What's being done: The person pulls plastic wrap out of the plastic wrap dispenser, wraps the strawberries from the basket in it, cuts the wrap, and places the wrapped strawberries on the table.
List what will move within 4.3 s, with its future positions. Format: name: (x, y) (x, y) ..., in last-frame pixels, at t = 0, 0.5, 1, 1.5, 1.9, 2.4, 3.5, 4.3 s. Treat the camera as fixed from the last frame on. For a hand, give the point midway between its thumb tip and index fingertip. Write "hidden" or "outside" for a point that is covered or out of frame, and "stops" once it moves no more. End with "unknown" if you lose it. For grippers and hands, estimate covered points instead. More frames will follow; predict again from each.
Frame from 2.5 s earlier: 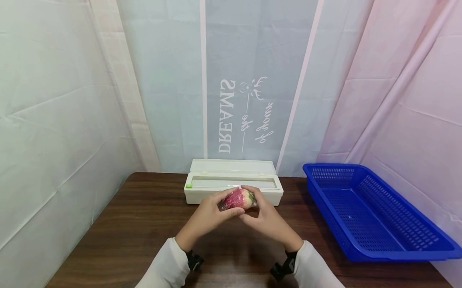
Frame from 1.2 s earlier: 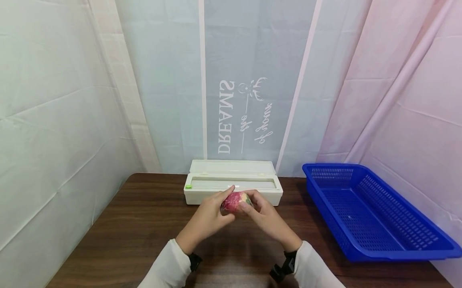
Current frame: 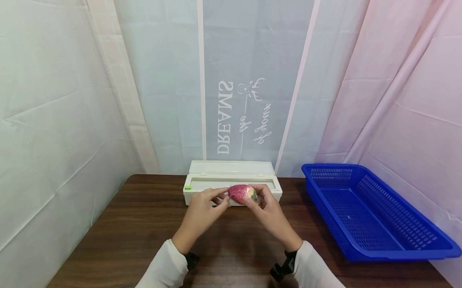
plastic-wrapped red strawberry: (243, 194) (241, 194) (241, 194) (238, 200) (235, 206) (235, 207) (233, 201) (235, 199)
left hand: (232, 196) (234, 197) (237, 197) (238, 198) (239, 200) (244, 206) (241, 199) (242, 203)
right hand: (249, 195) (249, 195) (248, 195) (244, 200) (239, 205) (241, 200) (240, 204) (249, 201)

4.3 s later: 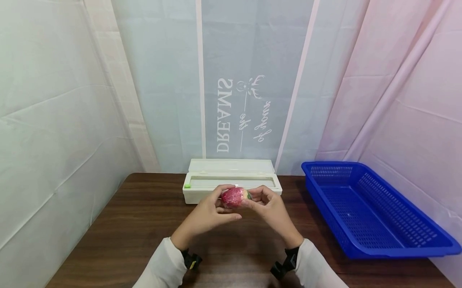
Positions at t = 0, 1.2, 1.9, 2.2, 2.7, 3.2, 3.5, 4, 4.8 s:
plastic-wrapped red strawberry: (235, 198) (233, 201) (232, 197) (232, 197) (231, 198) (231, 200) (232, 200) (233, 203) (237, 208)
left hand: (242, 202) (238, 211) (235, 202) (232, 202) (231, 202) (233, 206) (232, 207) (231, 206) (235, 211)

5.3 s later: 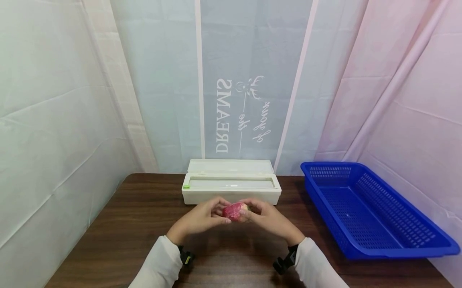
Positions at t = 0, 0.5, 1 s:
right hand: (242, 210) (240, 215) (241, 220)

